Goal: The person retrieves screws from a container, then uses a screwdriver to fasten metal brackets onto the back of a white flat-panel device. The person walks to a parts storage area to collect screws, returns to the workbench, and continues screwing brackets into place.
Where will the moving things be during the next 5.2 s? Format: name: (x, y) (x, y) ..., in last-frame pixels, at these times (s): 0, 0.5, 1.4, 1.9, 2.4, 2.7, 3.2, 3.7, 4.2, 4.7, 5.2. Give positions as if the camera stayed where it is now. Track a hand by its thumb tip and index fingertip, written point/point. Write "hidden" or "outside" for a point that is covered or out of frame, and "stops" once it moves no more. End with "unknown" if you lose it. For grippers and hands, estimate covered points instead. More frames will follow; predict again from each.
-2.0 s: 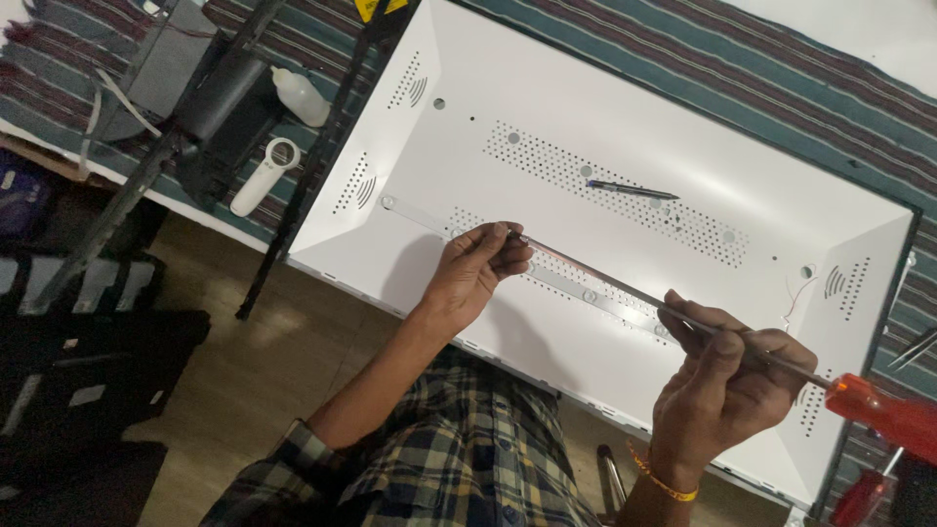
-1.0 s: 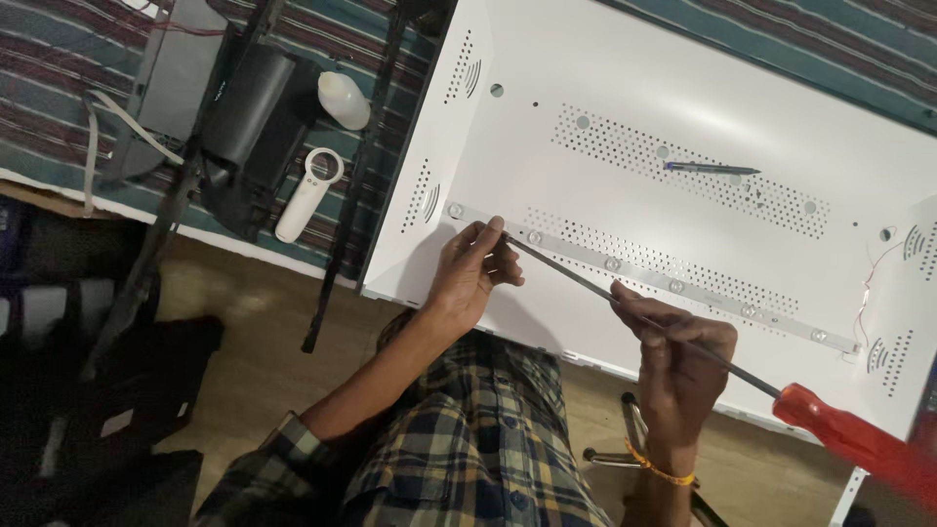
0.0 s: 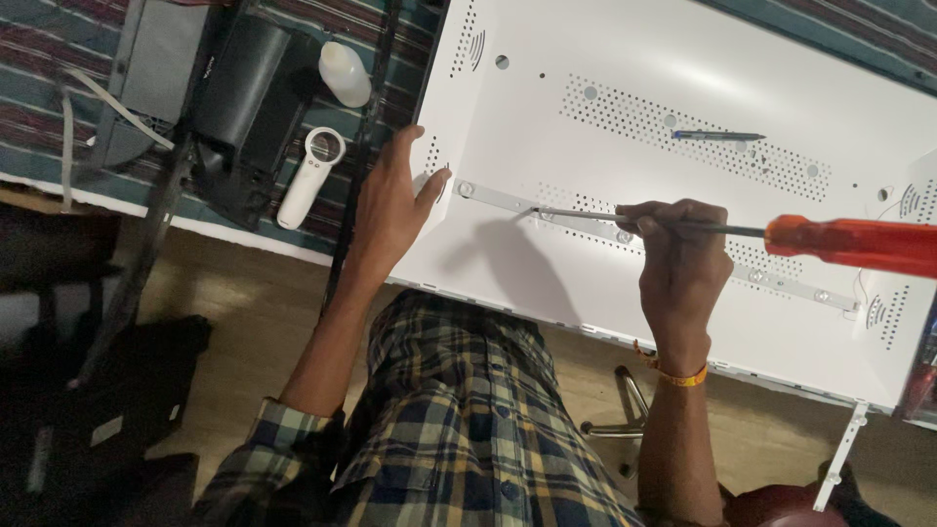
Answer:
long red-handled screwdriver: (739, 230) (702, 196) (675, 188) (651, 196) (673, 189) (675, 164) outside (870, 90) outside outside outside
left hand: (446, 172)/(415, 127) (436, 164)/(413, 130) (433, 167)/(415, 138) (430, 174)/(424, 156) (431, 169)/(423, 155) (433, 169)/(426, 158) (435, 162)/(430, 151) (527, 210)/(528, 199) (494, 206)/(491, 203) stops
right hand: (647, 214)/(666, 212) (617, 187)/(640, 176) (594, 191)/(609, 178) (578, 193)/(598, 196) (593, 191)/(609, 183) (595, 193)/(624, 182) (537, 102)/(538, 78) (731, 185)/(737, 162) (828, 286)/(837, 268) (827, 291)/(831, 276) (839, 275)/(845, 259)

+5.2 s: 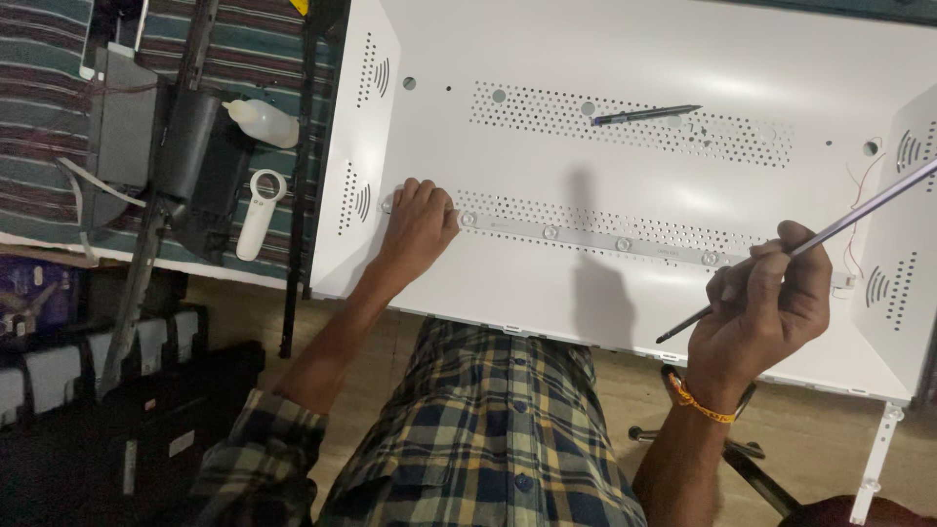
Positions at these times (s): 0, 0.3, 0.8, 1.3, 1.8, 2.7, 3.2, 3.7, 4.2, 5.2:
long red-handled screwdriver: (890, 193) (875, 169) (849, 149) (818, 159) (791, 146) (814, 151) (848, 172) (858, 189) (867, 197) (874, 175)
left hand: (454, 217)/(445, 214) (450, 229)/(443, 219) (459, 214)/(447, 203) (457, 216)/(453, 202) (458, 198)/(447, 206) (437, 205)/(432, 210) (446, 214)/(442, 209) (444, 214)/(442, 211) (438, 215)/(436, 212) (435, 221)/(439, 213)
right hand: (775, 250)/(783, 231) (758, 238)/(762, 222) (727, 239)/(728, 224) (702, 250)/(706, 228) (684, 243)/(685, 226) (701, 247)/(703, 226) (727, 264)/(729, 240) (736, 274)/(736, 251) (746, 275)/(746, 254) (753, 261)/(756, 238)

